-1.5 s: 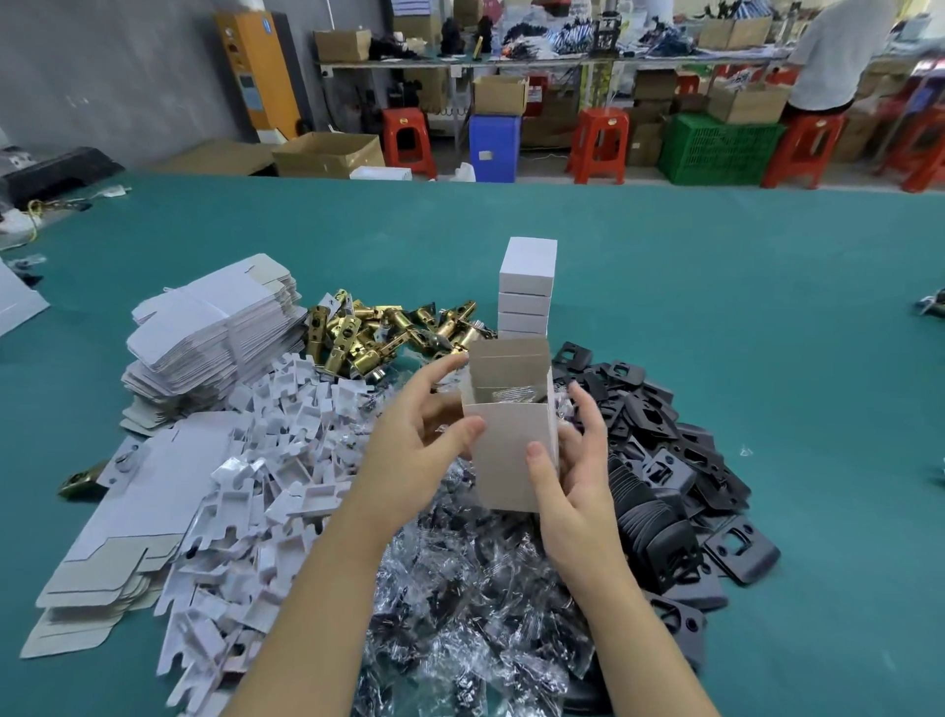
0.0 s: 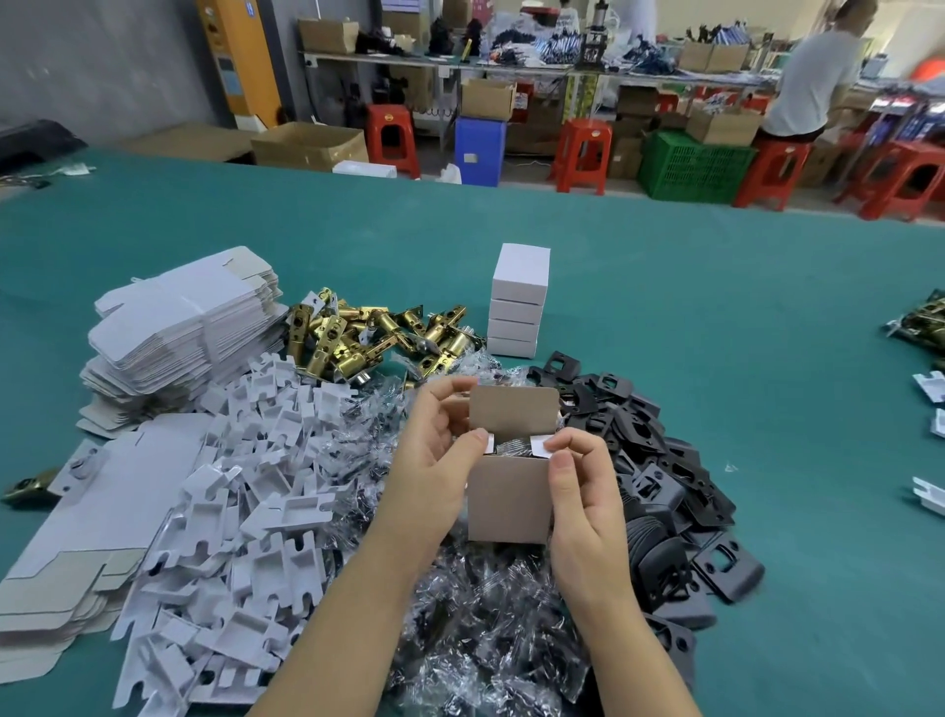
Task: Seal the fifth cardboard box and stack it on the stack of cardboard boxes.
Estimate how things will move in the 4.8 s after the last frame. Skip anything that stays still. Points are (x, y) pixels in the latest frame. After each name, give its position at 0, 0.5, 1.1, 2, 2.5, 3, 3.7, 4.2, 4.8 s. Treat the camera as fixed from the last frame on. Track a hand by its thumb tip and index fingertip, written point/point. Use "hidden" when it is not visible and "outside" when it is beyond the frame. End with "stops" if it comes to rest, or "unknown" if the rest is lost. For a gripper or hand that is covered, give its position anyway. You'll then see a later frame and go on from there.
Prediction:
white cardboard box: (511, 480) (508, 490) (510, 489) (514, 498) (511, 498) (513, 498) (532, 493) (539, 221) (535, 252)
left hand: (486, 431)/(490, 389) (489, 452)/(517, 439) (505, 457)/(519, 427) (512, 449)/(534, 436) (506, 456)/(531, 440) (509, 469)/(534, 457) (511, 466)/(542, 383) (507, 236)/(510, 201) (535, 288)/(529, 263)
right hand: (554, 452)/(538, 443) (560, 449)/(564, 406) (541, 455)/(546, 408) (552, 450)/(542, 427) (547, 452)/(531, 435) (550, 462)/(532, 442) (566, 439)/(521, 418) (567, 434)/(536, 409) (565, 436)/(533, 411)

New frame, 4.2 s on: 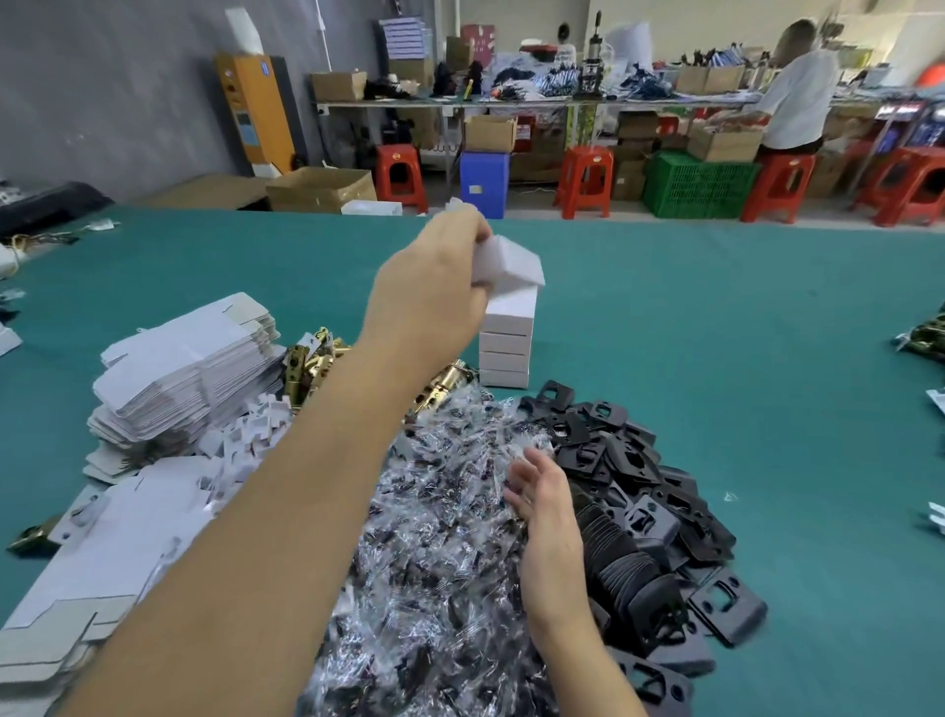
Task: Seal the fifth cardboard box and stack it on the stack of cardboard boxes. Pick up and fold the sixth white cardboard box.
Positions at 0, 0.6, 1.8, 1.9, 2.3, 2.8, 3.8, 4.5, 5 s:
white cardboard box: (503, 263) (516, 286) (507, 286) stops
white cardboard box: (115, 547) (115, 547) (115, 547) (115, 547) (115, 547) (162, 528) (526, 470) (508, 543) (502, 554)
left hand: (477, 277)/(478, 244) (522, 320)/(514, 296) (149, 510)/(167, 481) (148, 532)/(158, 495) (171, 527)/(150, 503) (137, 516)/(137, 526) (482, 462)/(485, 429) (513, 524)/(486, 450) (506, 516)/(457, 479)
right hand: (546, 470)/(517, 445) (543, 472)/(515, 446) (538, 497)/(511, 474) (540, 496)/(513, 481) (534, 498)/(512, 490) (535, 492)/(515, 483) (590, 474)/(520, 457) (504, 520)/(450, 508) (482, 529)/(449, 505)

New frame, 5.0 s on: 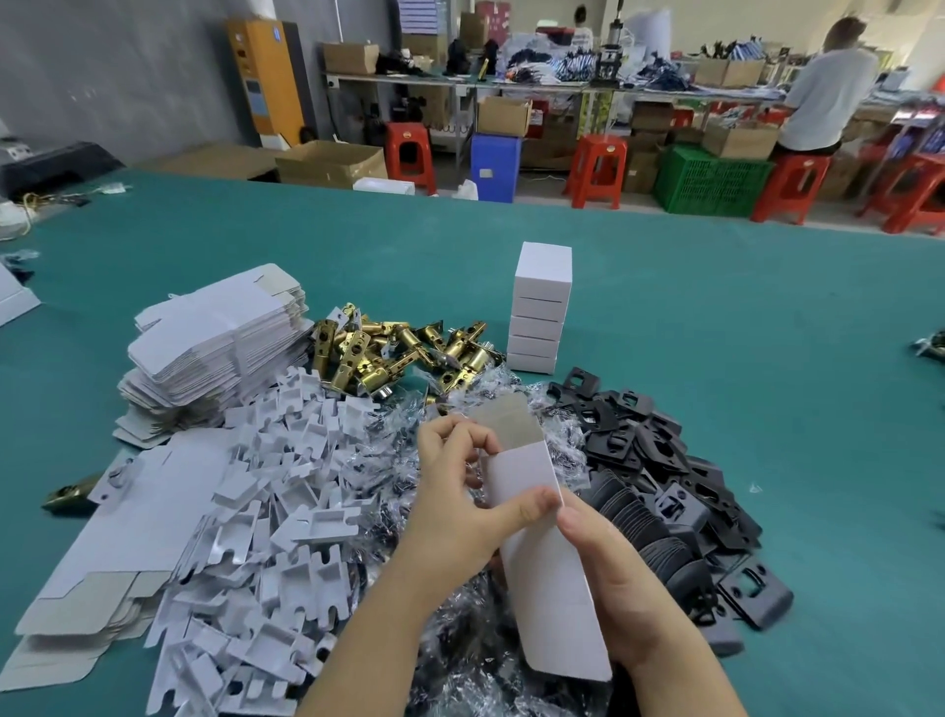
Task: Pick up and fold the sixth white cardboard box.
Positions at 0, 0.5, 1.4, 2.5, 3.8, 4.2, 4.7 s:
white cardboard box: (540, 532) (520, 520) (511, 527) (504, 541) (524, 566) (514, 573) (514, 576)
left hand: (564, 494)/(508, 457) (516, 460)/(528, 455) (503, 472)/(507, 454) (481, 460)/(489, 454) (502, 472)/(496, 455) (496, 447)/(492, 480) (507, 483)/(519, 473)
right hand: (538, 505)/(494, 482) (537, 498)/(520, 465) (533, 495)/(560, 426) (532, 500)/(530, 457) (554, 492)/(554, 449) (538, 501)/(529, 479) (540, 492)/(548, 464)

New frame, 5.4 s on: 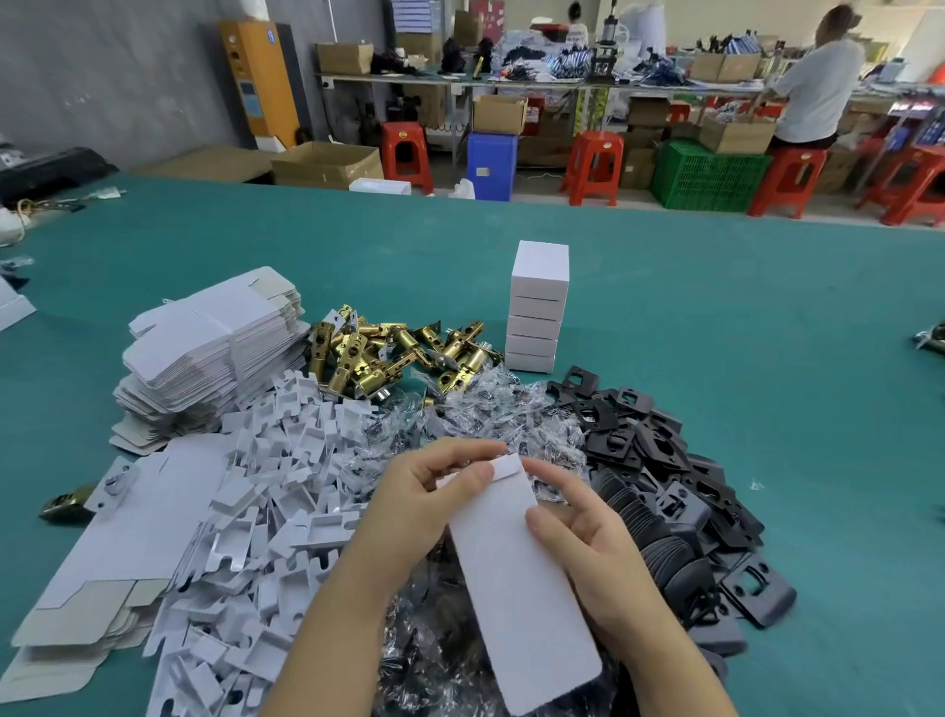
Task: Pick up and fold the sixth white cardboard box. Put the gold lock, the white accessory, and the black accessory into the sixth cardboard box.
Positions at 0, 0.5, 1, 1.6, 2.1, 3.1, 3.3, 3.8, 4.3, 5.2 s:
white cardboard box: (514, 569) (520, 575) (522, 576) (520, 575) (528, 581) (501, 508) (519, 495) (542, 459) (539, 460) (536, 464)
left hand: (491, 464)/(506, 446) (472, 463)/(510, 444) (472, 472)/(508, 448) (466, 475)/(509, 446) (495, 493)/(527, 443) (463, 459)/(490, 460) (468, 454)/(494, 460) (517, 500)/(523, 465) (434, 409)/(440, 385) (378, 327)/(379, 305)
right hand: (525, 510)/(517, 462) (525, 521)/(503, 477) (527, 523)/(502, 482) (521, 525)/(501, 482) (514, 523)/(503, 483) (522, 525)/(526, 453) (513, 523)/(511, 482) (548, 487)/(547, 460) (546, 485)/(543, 451) (538, 482)/(550, 442)

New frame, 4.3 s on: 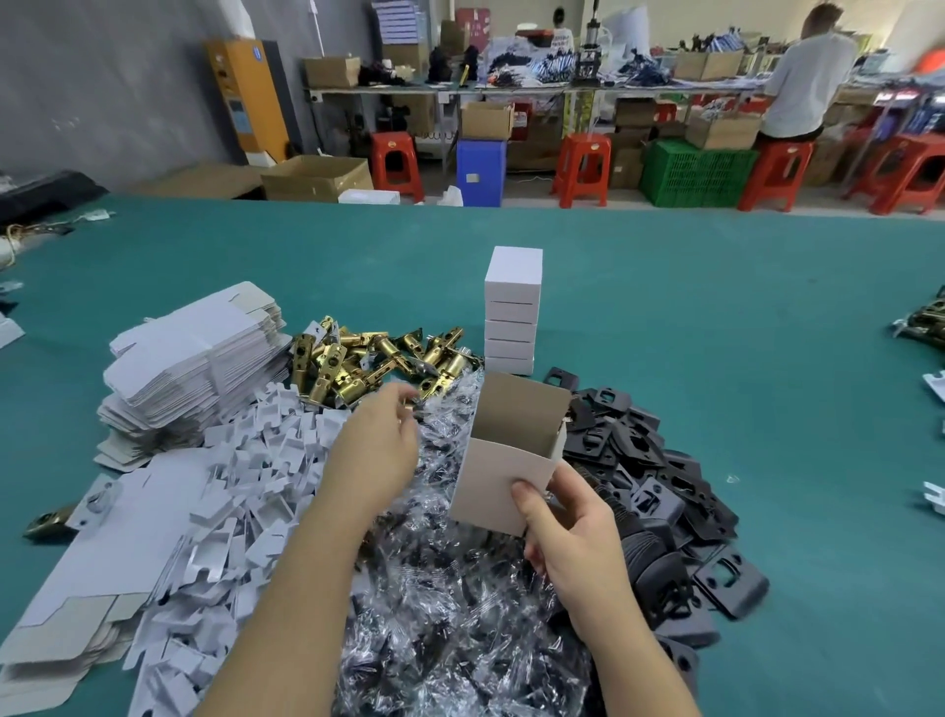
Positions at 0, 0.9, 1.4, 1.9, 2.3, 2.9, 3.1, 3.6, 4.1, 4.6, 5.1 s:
gold lock latch: hidden (350, 332) (470, 341) (493, 417) (482, 428) hidden hidden hidden hidden hidden hidden
white plastic accessory: hidden hidden hidden hidden hidden hidden hidden hidden hidden (376, 335) (380, 403)
left hand: (410, 415)/(416, 391) (353, 337)/(353, 315) (440, 312)/(456, 285) (474, 393)/(490, 367) (490, 429)/(489, 419) (327, 393)/(330, 390) (290, 449)/(310, 425) (280, 451)/(296, 437) (290, 435)/(297, 446) (349, 337)/(358, 344) (335, 424)/(354, 424)

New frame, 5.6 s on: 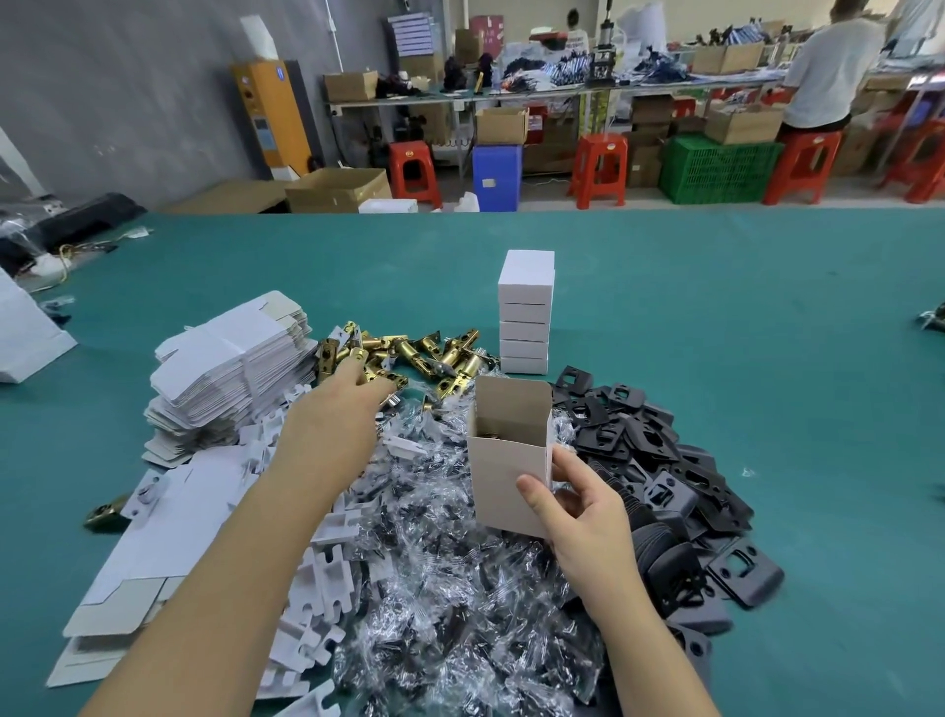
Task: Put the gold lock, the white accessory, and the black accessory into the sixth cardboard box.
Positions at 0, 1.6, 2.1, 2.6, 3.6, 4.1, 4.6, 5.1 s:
white cardboard box: (511, 463) hidden (511, 464) (512, 492) (516, 468) (525, 457) stops

